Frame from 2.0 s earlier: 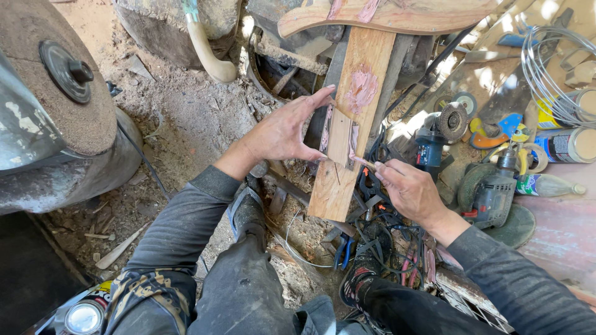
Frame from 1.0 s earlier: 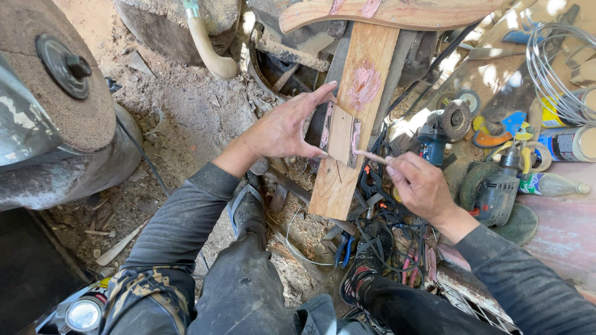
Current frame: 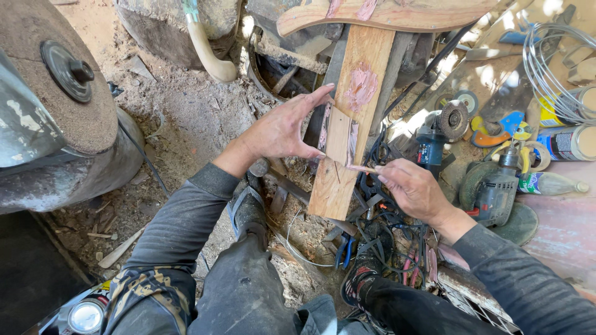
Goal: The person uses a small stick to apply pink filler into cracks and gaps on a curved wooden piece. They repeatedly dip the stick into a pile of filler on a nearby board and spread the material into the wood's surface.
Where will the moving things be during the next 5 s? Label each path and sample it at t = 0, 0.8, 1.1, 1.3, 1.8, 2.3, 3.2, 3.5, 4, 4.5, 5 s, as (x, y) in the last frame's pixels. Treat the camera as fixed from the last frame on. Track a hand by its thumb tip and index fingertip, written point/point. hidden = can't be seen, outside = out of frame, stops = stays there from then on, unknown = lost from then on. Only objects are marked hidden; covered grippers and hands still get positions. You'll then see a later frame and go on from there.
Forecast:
small wooden applicator stick: (365, 169) (370, 146) (371, 127) (368, 131) (363, 165) (372, 143) (369, 133) (373, 146) (367, 134) (372, 154) (382, 85)
left hand: (319, 160)/(331, 81) (320, 160)/(331, 80) (320, 159)/(333, 80) (320, 160)/(331, 80) (322, 160)/(331, 80) (318, 159)/(332, 80) (321, 161)/(332, 80) (320, 160)/(332, 80) (321, 160)/(332, 80) (325, 164)/(328, 80) (325, 120)/(314, 107)
right hand: (382, 180)/(379, 171) (382, 161)/(381, 153) (386, 141)/(386, 135) (380, 144)/(376, 137) (379, 176)/(373, 165) (386, 154)/(383, 148) (375, 144)/(376, 135) (382, 157)/(382, 151) (379, 146)/(376, 140) (387, 164)/(383, 160) (389, 90)/(391, 87)

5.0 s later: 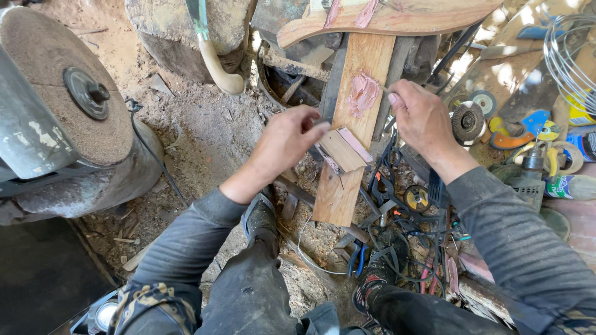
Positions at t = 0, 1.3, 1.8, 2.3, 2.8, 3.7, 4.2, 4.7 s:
small wooden applicator stick: (385, 90) (386, 99) (374, 131) (366, 138) (374, 128) (358, 161) (373, 130) (361, 160)
small angled wooden block with pink-coated edges: (343, 151) (327, 130) (336, 126) stops
left hand: (327, 128)/(317, 115) (318, 134)/(324, 125) (331, 135)/(331, 121) stops
right hand: (392, 95)/(394, 93) (395, 109)/(404, 118) (385, 146)/(389, 144) (369, 151)/(377, 147) (384, 142)/(393, 141) (368, 174)/(374, 173) (384, 144)/(390, 142) (371, 172)/(377, 171)

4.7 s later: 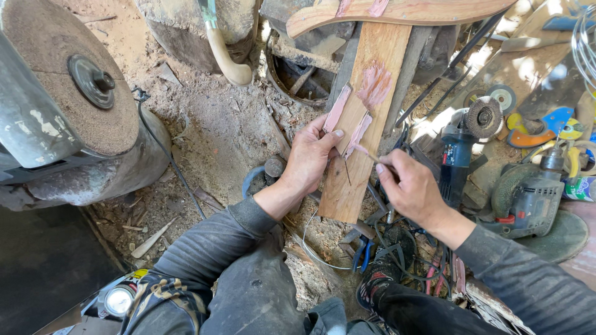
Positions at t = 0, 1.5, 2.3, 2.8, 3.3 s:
small wooden applicator stick: (371, 155) (382, 126) (381, 131) (362, 162) (386, 135)
right hand: (380, 168)/(386, 167) (390, 139)/(396, 136) (385, 142)/(393, 142) (373, 175)/(376, 174) (389, 145)/(395, 144)

